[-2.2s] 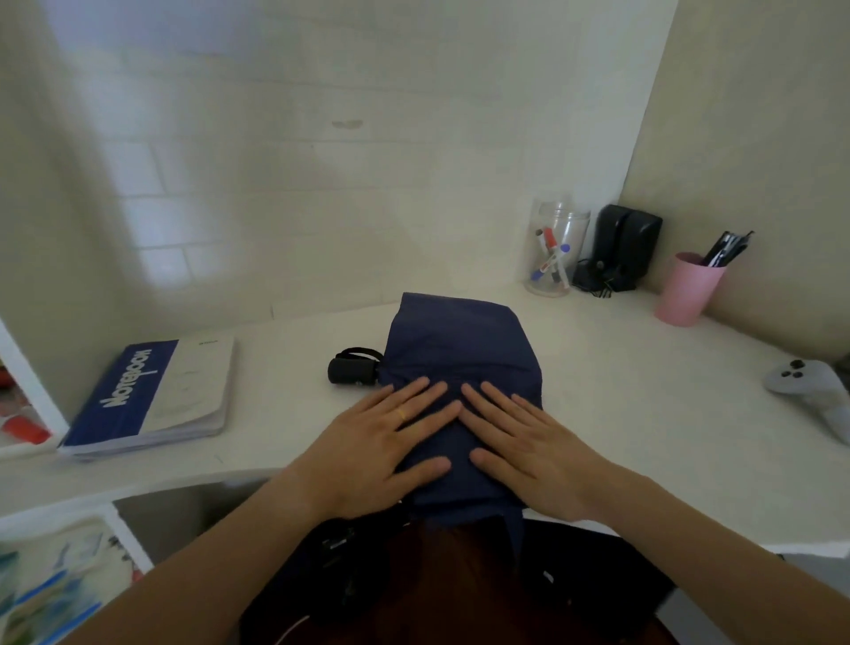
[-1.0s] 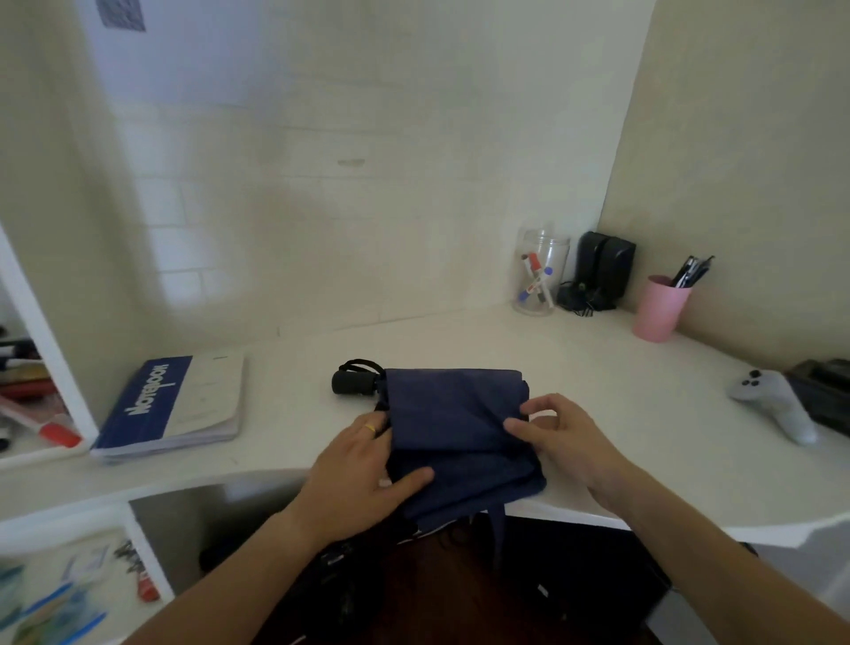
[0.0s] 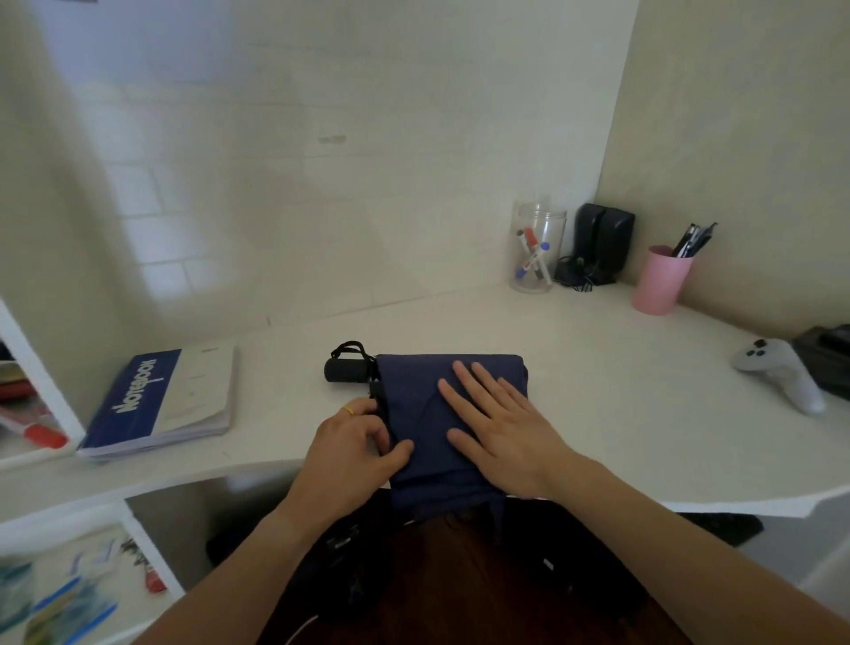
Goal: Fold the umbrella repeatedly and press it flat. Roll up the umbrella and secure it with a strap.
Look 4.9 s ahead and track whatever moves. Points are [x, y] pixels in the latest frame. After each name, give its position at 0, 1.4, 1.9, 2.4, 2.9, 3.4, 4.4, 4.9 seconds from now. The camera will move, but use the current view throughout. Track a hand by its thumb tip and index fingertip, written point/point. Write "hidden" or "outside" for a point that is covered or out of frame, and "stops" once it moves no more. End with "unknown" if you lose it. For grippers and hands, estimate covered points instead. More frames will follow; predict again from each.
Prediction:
navy blue folding umbrella: [441, 412] [450, 418] [456, 429] [476, 423] [478, 411] [483, 415] [498, 426] [510, 363]
left hand: [410, 447]/[385, 461] [425, 441]/[428, 414] [427, 407]/[440, 364] [442, 412]/[456, 370] [431, 414]/[447, 383] [430, 423]/[454, 385] [494, 452]/[482, 417] [505, 395]/[489, 357]
right hand: [449, 430]/[445, 377] [471, 393]/[462, 365] [484, 401]/[480, 381] [510, 407]/[497, 388] [516, 397]/[498, 369] [526, 418]/[524, 396] [532, 443]/[516, 402] [524, 422]/[517, 410]

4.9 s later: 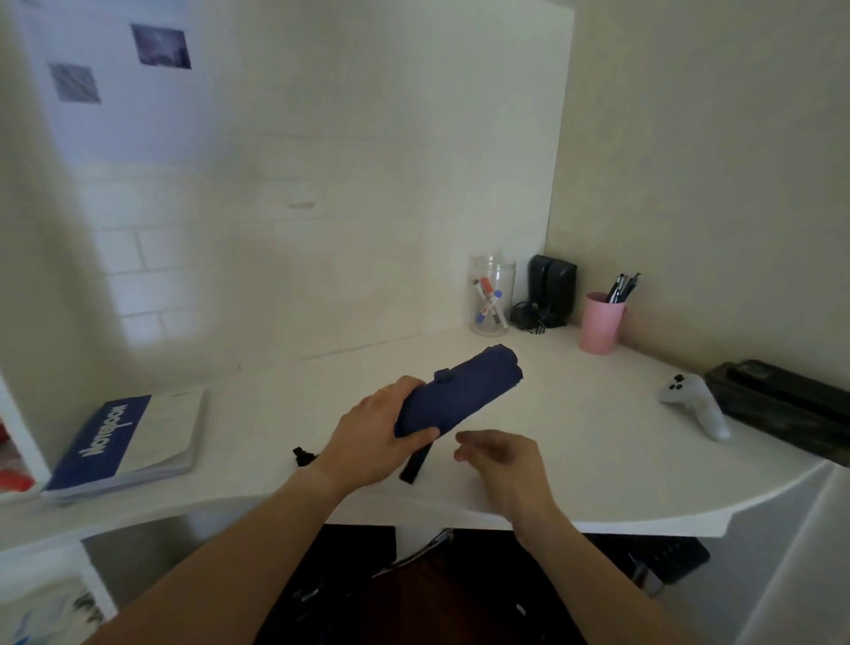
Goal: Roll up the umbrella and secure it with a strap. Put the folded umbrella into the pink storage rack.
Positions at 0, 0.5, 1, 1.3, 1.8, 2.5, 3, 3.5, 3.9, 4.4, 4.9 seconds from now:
navy blue folding umbrella: [445, 399] [458, 378] [449, 420] [451, 450] [438, 460] [439, 463] [447, 440] [451, 351] [413, 384] [426, 401] [513, 427]
left hand: [439, 427]/[428, 394] [447, 403]/[448, 370] [425, 443]/[436, 389] [424, 468]/[447, 412] [437, 473]/[452, 418] [429, 485]/[449, 443] [463, 448]/[450, 433] [466, 342]/[442, 343] [431, 341]/[428, 360] [457, 358]/[455, 385] [435, 404]/[426, 380]
right hand: [461, 453]/[455, 442] [459, 420]/[447, 423] [468, 475]/[448, 478] [470, 480]/[462, 474] [474, 462]/[462, 455] [463, 455]/[459, 413] [466, 449]/[461, 432] [448, 417]/[468, 379] [463, 406]/[463, 412] [483, 422]/[463, 452] [611, 455]/[600, 455]

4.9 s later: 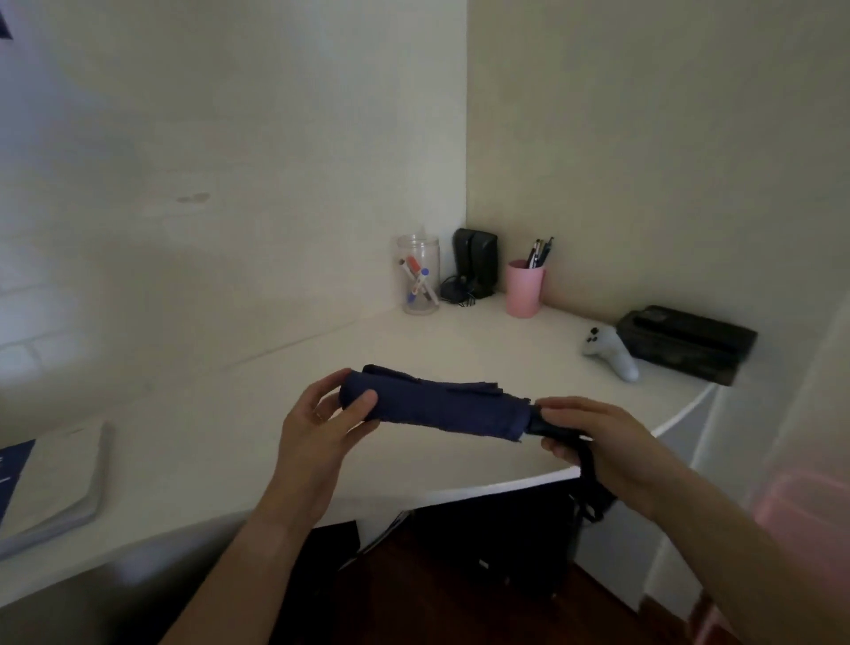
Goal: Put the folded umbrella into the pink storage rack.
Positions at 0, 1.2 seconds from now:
navy blue folding umbrella: [449, 406] outside
left hand: [369, 397]/[357, 373] [824, 549]/[838, 531]
right hand: [542, 416]/[533, 418] outside

